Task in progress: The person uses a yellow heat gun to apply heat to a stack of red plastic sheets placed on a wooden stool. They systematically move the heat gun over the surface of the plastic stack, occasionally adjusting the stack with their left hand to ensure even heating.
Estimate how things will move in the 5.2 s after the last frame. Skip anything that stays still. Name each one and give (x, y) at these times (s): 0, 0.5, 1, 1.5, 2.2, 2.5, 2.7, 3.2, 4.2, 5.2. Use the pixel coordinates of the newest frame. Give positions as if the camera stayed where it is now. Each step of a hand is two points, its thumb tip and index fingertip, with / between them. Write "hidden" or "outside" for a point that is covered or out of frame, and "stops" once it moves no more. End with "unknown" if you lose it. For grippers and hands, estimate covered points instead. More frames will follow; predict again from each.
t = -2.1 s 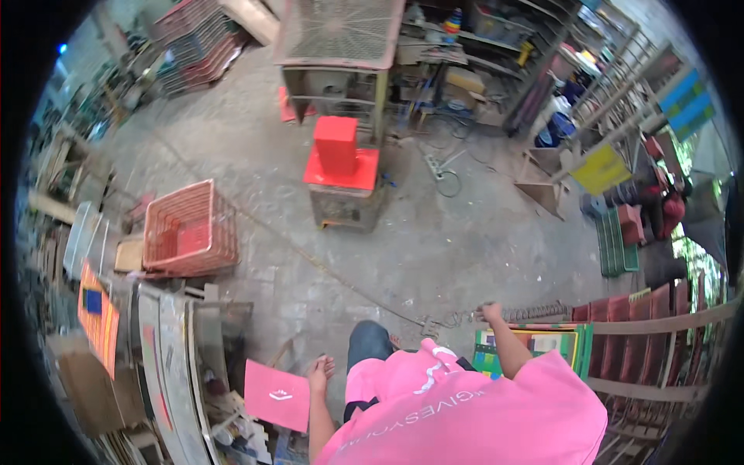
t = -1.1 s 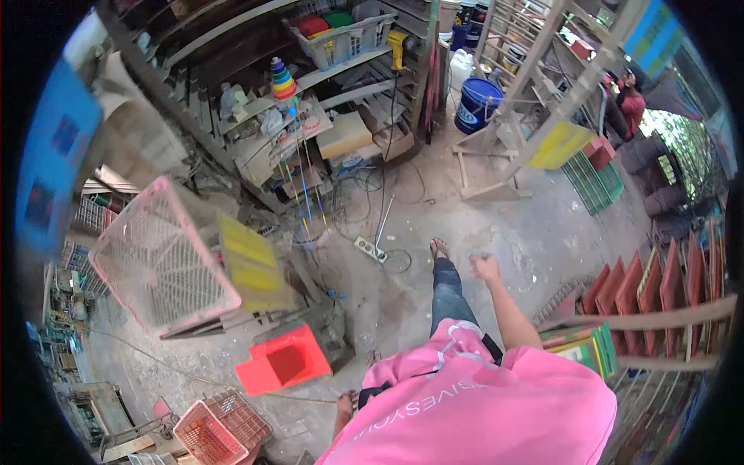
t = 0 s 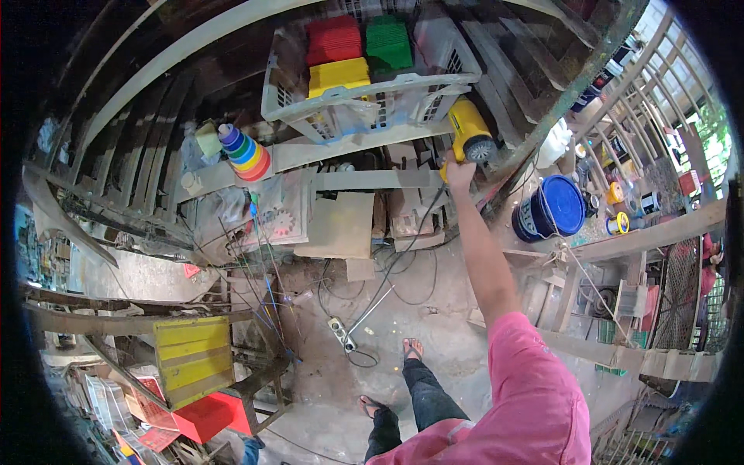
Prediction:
yellow heat gun: (468, 128) (488, 256) outside outside outside outside outside (274, 445) (256, 453) (252, 453)
left hand: (346, 429)/(347, 432) (309, 414)/(313, 405) (214, 448)/(231, 425) outside outside/(247, 464) (212, 454)/(204, 452) (196, 449)/(187, 449) (197, 448)/(187, 444) (209, 447)/(200, 445) (228, 434)/(220, 432)
right hand: (446, 151)/(453, 147) (452, 267)/(450, 263) (380, 451)/(368, 447) outside outside/(315, 452) (280, 457)/(280, 448) (272, 450)/(264, 441) (299, 422)/(289, 418) (271, 428)/(266, 421) (266, 429)/(265, 422)

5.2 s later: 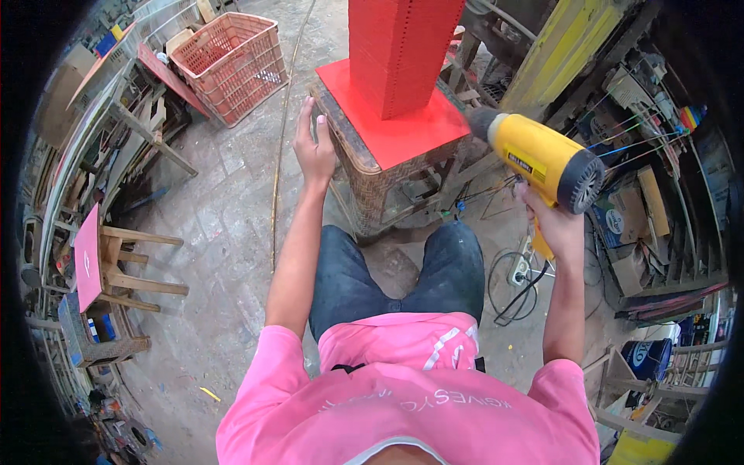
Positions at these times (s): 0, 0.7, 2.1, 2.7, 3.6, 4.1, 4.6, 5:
yellow heat gun: (536, 155) (508, 182) (514, 191) (554, 203) (545, 245) (492, 4) (500, 97) (494, 321)
left hand: (321, 118)/(312, 100) (322, 107)/(316, 89) (332, 99)/(326, 81) (333, 93)/(328, 75) (300, 140)/(294, 126) (315, 125)/(305, 109) (290, 120)/(285, 110) (255, 65)/(264, 72)
right hand: (516, 194)/(523, 187) (501, 215)/(507, 210) (494, 223)/(502, 211) (523, 249)/(529, 233) (540, 282)/(550, 248) (528, 116)/(532, 79) (509, 190)/(517, 157) (347, 337)/(390, 286)

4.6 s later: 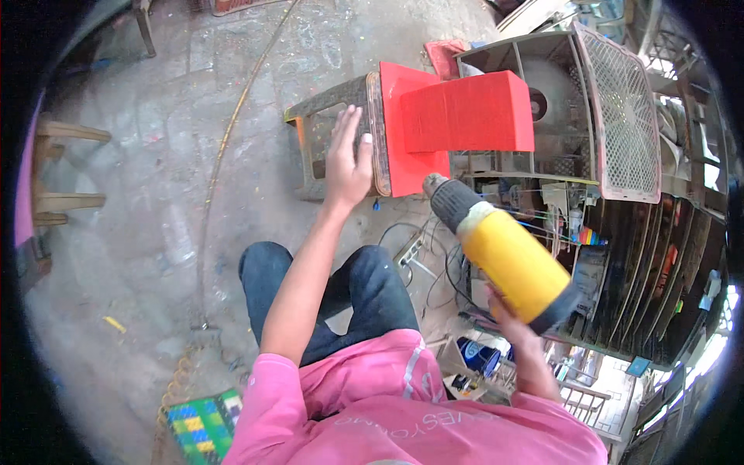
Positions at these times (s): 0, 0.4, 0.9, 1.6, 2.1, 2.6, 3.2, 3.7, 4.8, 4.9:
yellow heat gun: (506, 253) (494, 349) (424, 355) (331, 346) (408, 232) (416, 187) (353, 206) (325, 172) (311, 248) (301, 211)
left hand: (367, 134)/(358, 109) (367, 47)/(356, 45) (355, 30)/(363, 38) (473, 58)/(476, 67) (487, 72)/(502, 79) (447, 54)/(469, 60) (479, 61)/(510, 64) (480, 62)/(518, 64) unknown
right hand: (486, 293)/(494, 280) (464, 350)/(470, 335) (399, 347)/(403, 345) (262, 252)/(252, 267) (339, 171)/(351, 218) (345, 144)/(361, 191) (308, 158)/(327, 186) (302, 143)/(320, 168) (296, 193)/(300, 209) (276, 171)/(287, 187)

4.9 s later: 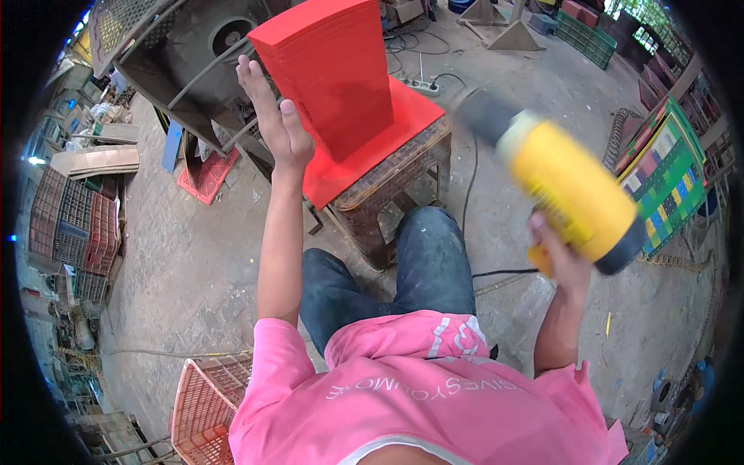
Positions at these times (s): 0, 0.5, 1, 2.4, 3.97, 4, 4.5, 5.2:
yellow heat gun: (558, 184) (493, 217) (489, 208) (514, 189) (573, 110) (581, 106) (529, 167) (574, 108)
left hand: (288, 100)/(254, 61) (282, 123)/(251, 90) (281, 136)/(253, 106) (276, 138)/(255, 111) (320, 119)/(274, 91) (323, 117)/(275, 90) (335, 112)/(278, 90) (306, 112)/(260, 90)
right hand: (533, 226)/(542, 208) (493, 250)/(501, 226) (480, 241)/(488, 223) (501, 231)/(506, 221) (539, 169)/(545, 147) (546, 162)/(552, 141) (518, 205)/(524, 196) (543, 161)/(548, 142)

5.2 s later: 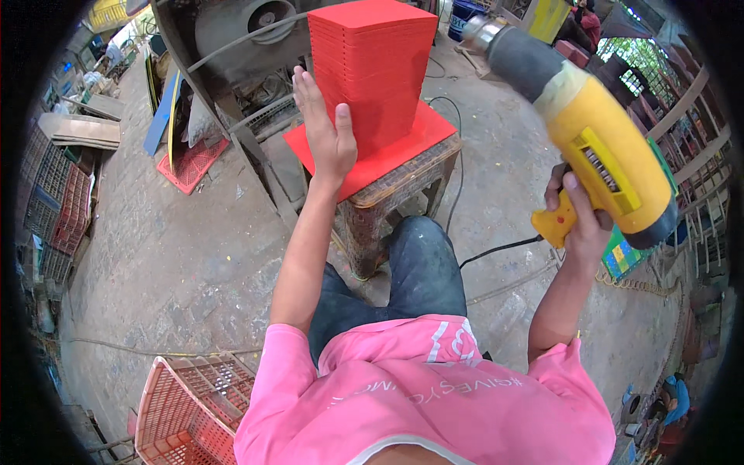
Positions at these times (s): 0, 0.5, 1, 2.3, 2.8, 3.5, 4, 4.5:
yellow heat gun: (591, 139) (576, 142) (525, 197) (423, 112) (406, 87) (439, 164) (486, 179) (524, 162)
left hand: (348, 103)/(306, 71) (319, 100)/(286, 72) (281, 139)/(262, 119) (278, 150)/(260, 131) unknown
right hand: (564, 176)/(567, 162) (546, 176)/(551, 171) (525, 252)/(532, 217) (463, 181)/(445, 137) (434, 157)/(435, 104) (485, 222)/(469, 185) (483, 222)/(495, 198) (516, 200)/(521, 194)

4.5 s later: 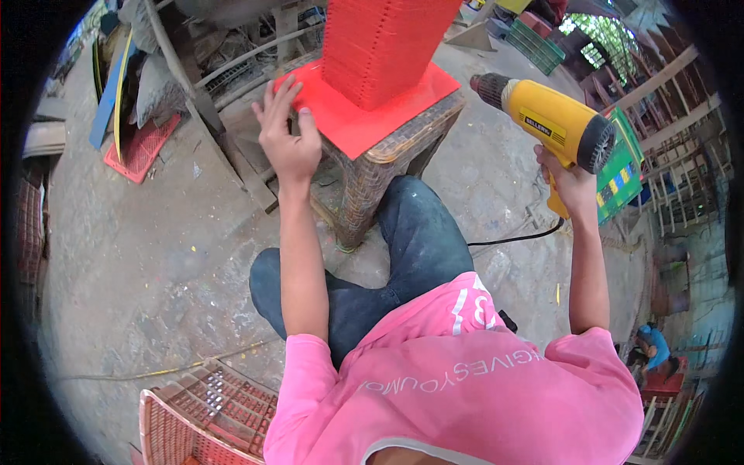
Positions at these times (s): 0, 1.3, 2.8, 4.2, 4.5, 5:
yellow heat gun: (546, 119) (520, 148) (567, 132) (562, 106) (580, 93) (553, 102)
left hand: (303, 108)/(301, 85) (260, 129)/(251, 99) (298, 100)/(278, 65) (395, 2)/outside outside outside
right hand: (539, 155)/(542, 150) (517, 178)/(516, 169) (551, 160)/(549, 152) (550, 136)/(547, 126) (558, 114)/(558, 114) (539, 138)/(537, 130)

